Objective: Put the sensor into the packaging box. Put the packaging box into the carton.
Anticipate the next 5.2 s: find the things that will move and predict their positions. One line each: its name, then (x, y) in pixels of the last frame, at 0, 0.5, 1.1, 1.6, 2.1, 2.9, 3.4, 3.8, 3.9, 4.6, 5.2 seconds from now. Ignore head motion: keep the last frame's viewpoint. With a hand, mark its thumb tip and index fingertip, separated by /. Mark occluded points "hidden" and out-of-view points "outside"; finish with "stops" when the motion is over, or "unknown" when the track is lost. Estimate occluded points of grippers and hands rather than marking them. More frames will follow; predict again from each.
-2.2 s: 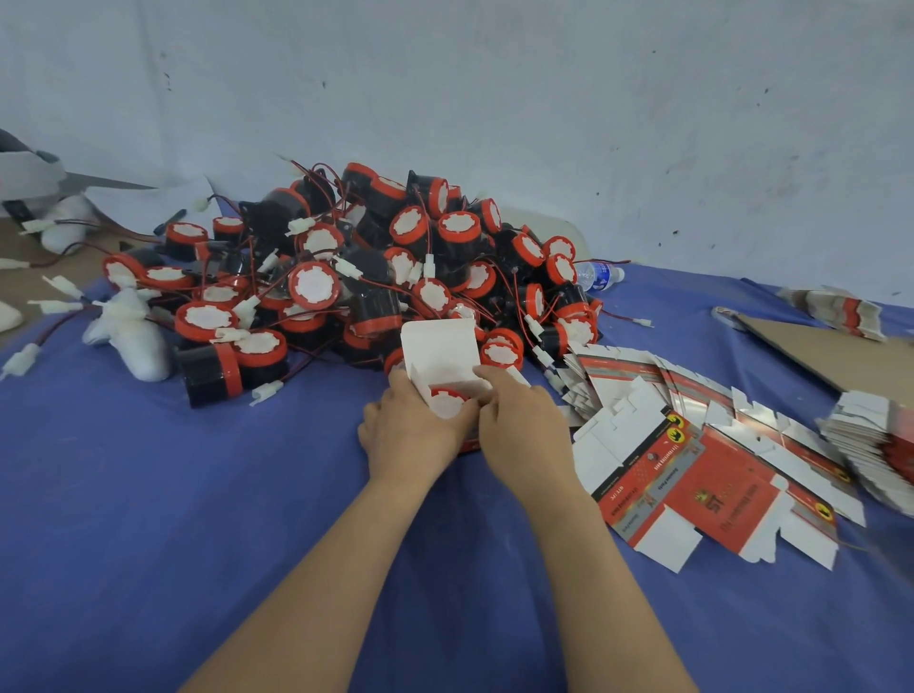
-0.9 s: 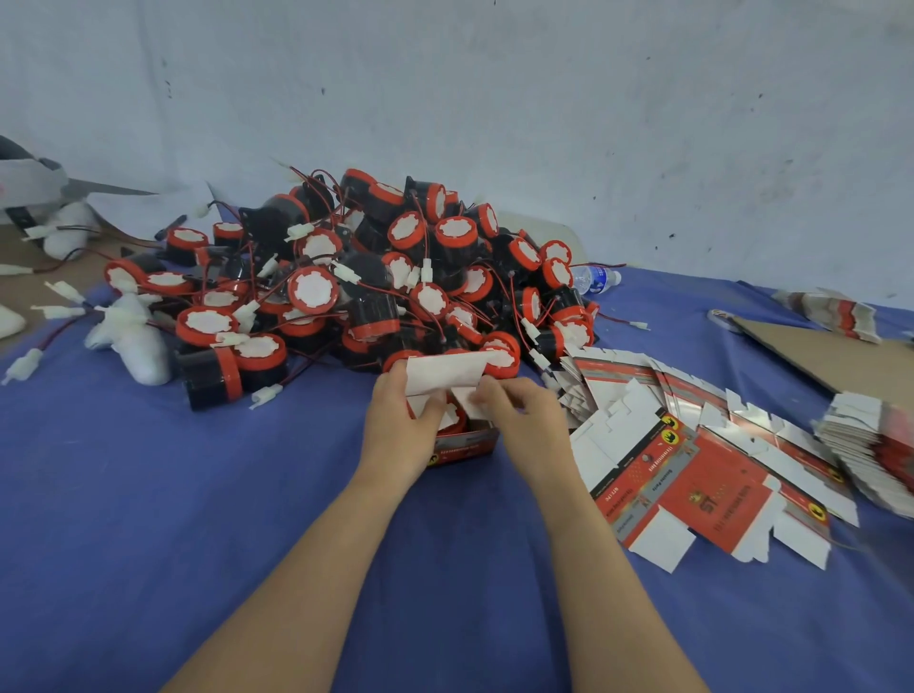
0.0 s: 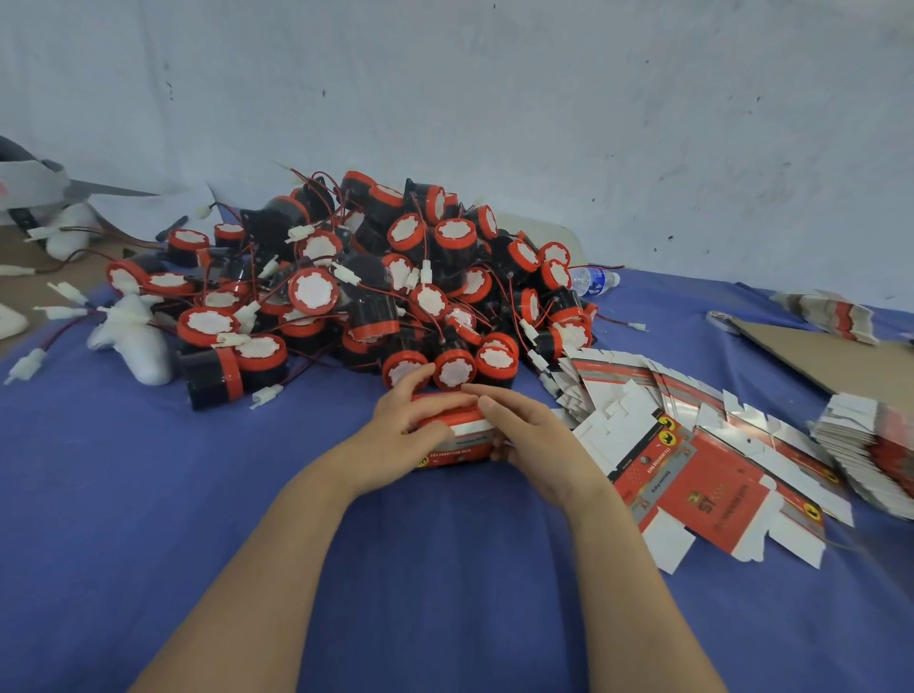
red and white packaging box: (457, 433) (458, 420) (449, 421) (450, 420) (445, 414) (438, 411) (642, 329) hidden hidden hidden hidden
red and white packaging box: (661, 476) (661, 476) (661, 476) (661, 476) (661, 476) (661, 476) (661, 476) (650, 476) (648, 476) (636, 476) (603, 452)
left hand: (451, 417)/(481, 393) (470, 400)/(458, 365) (467, 408)/(463, 381) (452, 410)/(459, 377) (429, 394)/(440, 363) (447, 401)/(401, 350) (616, 318)/(574, 248) unknown
right hand: (477, 398)/(456, 386) (485, 388)/(456, 387) (466, 410)/(464, 375) (472, 393)/(464, 374) (474, 390)/(471, 362) (476, 400)/(458, 388) (689, 326)/(686, 304) unknown

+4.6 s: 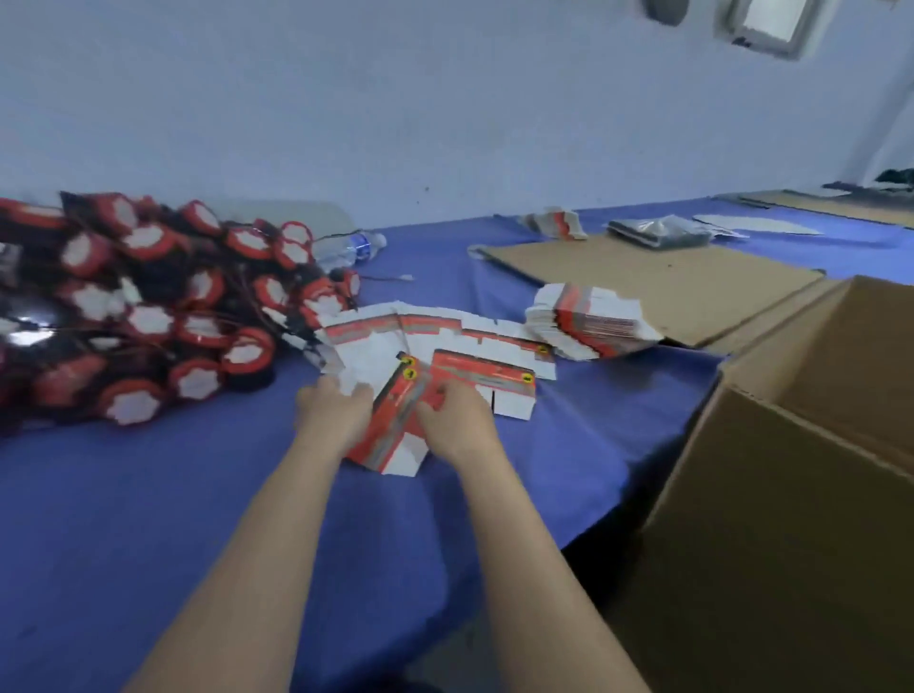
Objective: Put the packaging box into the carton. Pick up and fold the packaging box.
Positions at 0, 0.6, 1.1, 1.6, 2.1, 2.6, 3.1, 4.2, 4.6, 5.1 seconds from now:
red and white packaging box: (391, 410) (355, 402) (130, 371) (86, 397) (124, 372) (125, 389) (151, 383) (113, 417) (109, 373) (132, 386)
left hand: (359, 390)/(342, 385) (285, 371)/(260, 372) (48, 347)/(63, 369) outside/(16, 391) (77, 364)/(95, 319) (108, 395)/(74, 335) (99, 350)/(92, 309) outside/(8, 314) (13, 340)/(100, 346) (71, 367)/(112, 358)
right hand: (422, 401)/(425, 406) (392, 373)/(408, 375) (211, 367)/(195, 352) (91, 414)/(142, 363) (158, 327)/(166, 347) (138, 342)/(115, 316) (173, 366)/(155, 328) (98, 412)/(69, 378) (109, 400)/(117, 337) (154, 350)/(154, 382)

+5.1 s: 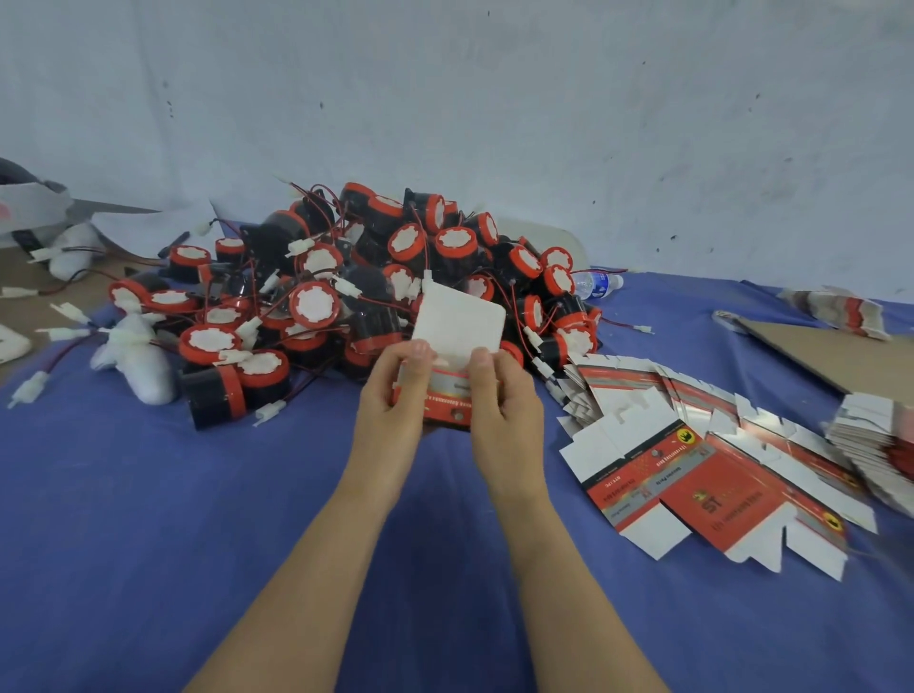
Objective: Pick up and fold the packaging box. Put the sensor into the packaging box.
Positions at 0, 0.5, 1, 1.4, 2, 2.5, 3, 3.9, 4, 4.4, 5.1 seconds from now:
red and white packaging box: (451, 379) (461, 442) (444, 429) (431, 410) (316, 362) (370, 347) (443, 409) (459, 424) stops
black and red wired sensor: (461, 366) (461, 366) (461, 366) (461, 366) (453, 371) (466, 356) (453, 351) (457, 394) (456, 392) (449, 398) (445, 419)
left hand: (427, 349)/(443, 347) (480, 397)/(481, 403) (442, 362)/(434, 339) (408, 325)/(438, 327) (221, 343)/(286, 324) (289, 318)/(339, 325) (476, 424)/(447, 368) (420, 394)/(439, 380) (427, 387)/(436, 374) (439, 386)/(431, 376) (448, 408)/(426, 401)
right hand: (475, 350)/(460, 378) (500, 376)/(496, 364) (478, 373)/(456, 404) (436, 429)/(435, 432) (447, 389)/(452, 334) (460, 344)/(504, 320) (453, 346)/(468, 313) (477, 367)/(472, 380) (473, 370)/(470, 383) (480, 383)/(483, 382) (488, 382)/(505, 363)

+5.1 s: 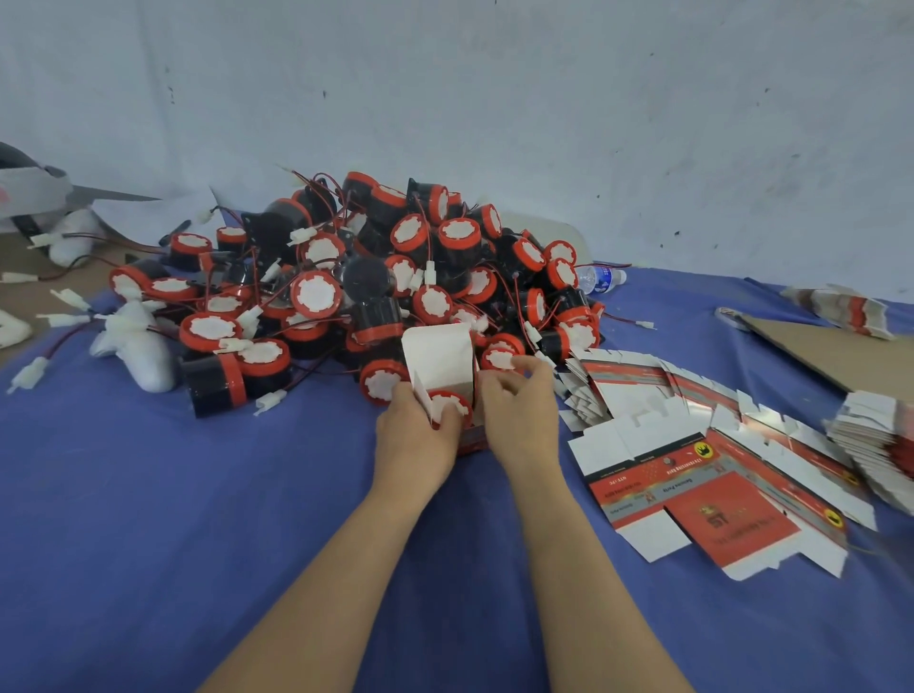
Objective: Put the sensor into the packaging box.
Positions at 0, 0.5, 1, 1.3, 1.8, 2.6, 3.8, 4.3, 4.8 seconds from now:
red and white packaging box: (454, 419) (473, 426) stops
black and red wired sensor: (447, 410) (456, 417) (456, 417) (455, 417) (455, 416) (456, 418) (463, 418) stops
left hand: (449, 400)/(427, 392) (459, 409)/(444, 392) (459, 407)/(442, 391) (457, 409)/(442, 396) (458, 409)/(441, 394) (459, 409)/(444, 396) (492, 412)/(438, 398) (498, 416)/(440, 399) (490, 420)/(444, 401)
right hand: (489, 374)/(507, 355) (517, 345)/(516, 360) (518, 367)/(513, 391) (518, 362)/(496, 345) (481, 392)/(486, 387) (496, 402)/(501, 375) (486, 398)/(484, 410) (509, 406)/(502, 400) (502, 414)/(537, 377)

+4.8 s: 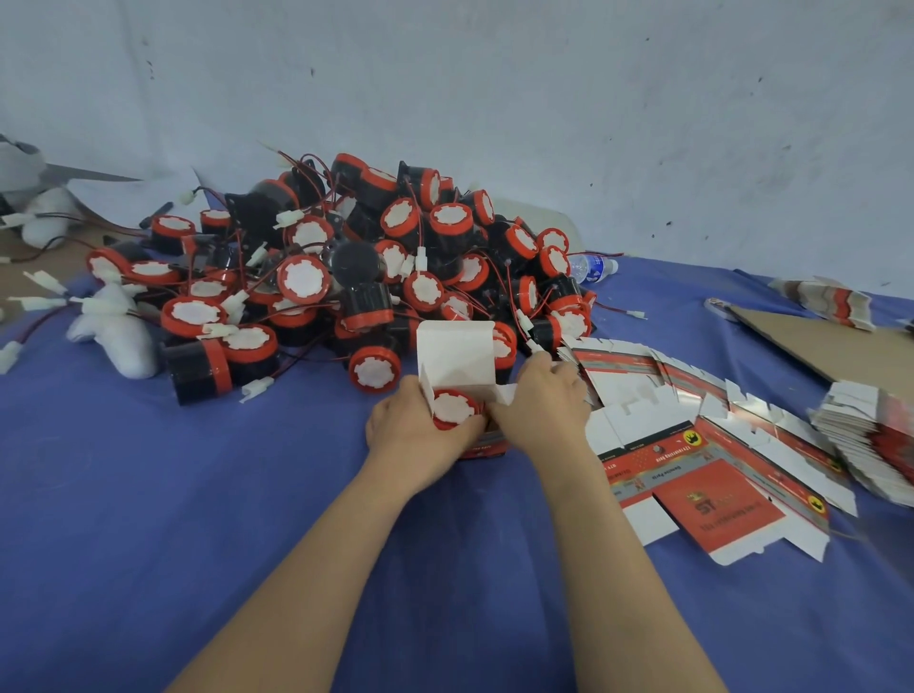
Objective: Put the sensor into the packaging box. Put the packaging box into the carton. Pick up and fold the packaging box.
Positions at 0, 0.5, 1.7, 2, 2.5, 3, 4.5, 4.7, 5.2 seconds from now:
red and white packaging box: (466, 417) (459, 408) (465, 412) (466, 410) (463, 404) (460, 400) hidden hidden hidden
red and white packaging box: (665, 476) (665, 476) (665, 476) (665, 476) (665, 476) (665, 476) (644, 465) (617, 458) (461, 350)
left hand: (481, 408)/(435, 389) (439, 386)/(426, 345) (459, 403)/(464, 381) (448, 385)/(450, 367) (435, 372)/(457, 360) (437, 387)/(435, 368) (582, 441)/(522, 431) (584, 442)/(571, 425) (424, 308)/(385, 315)
right hand: (494, 402)/(529, 365) (496, 379)/(503, 348) (475, 416)/(472, 366) (488, 388)/(476, 368) (495, 381)/(486, 366) (495, 395)/(478, 376) (691, 467)/(697, 457) (648, 446)/(698, 438) (508, 310)/(510, 341)

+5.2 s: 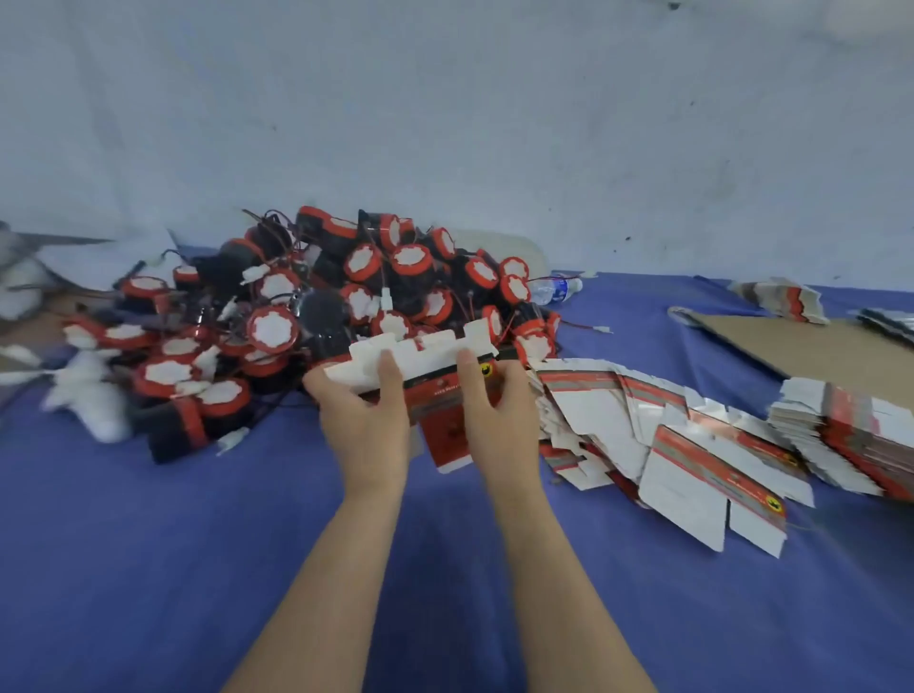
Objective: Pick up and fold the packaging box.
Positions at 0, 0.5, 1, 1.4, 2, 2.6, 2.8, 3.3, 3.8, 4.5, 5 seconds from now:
red and white packaging box: (423, 387) (421, 389) (443, 395) (441, 400) (406, 425) (405, 422) (421, 387) (438, 414) (434, 414) (384, 420) (402, 418)
left hand: (384, 352)/(349, 361) (385, 382)/(375, 321) (414, 384)/(393, 328) (410, 364)/(423, 328) (340, 365)/(364, 332) (337, 363)/(368, 324) (366, 354)/(413, 372) (416, 380)/(434, 387) (444, 390)/(416, 352) (386, 371)/(378, 375) (383, 371)/(407, 382)
right hand: (460, 348)/(467, 375) (455, 363)/(438, 348) (458, 388)/(461, 346) (455, 384)/(446, 356) (404, 408)/(414, 394) (422, 385)/(403, 379) (440, 382)/(434, 359) (464, 382)/(462, 423) (522, 361)/(487, 366) (410, 398)/(400, 374) (451, 406)/(427, 406)

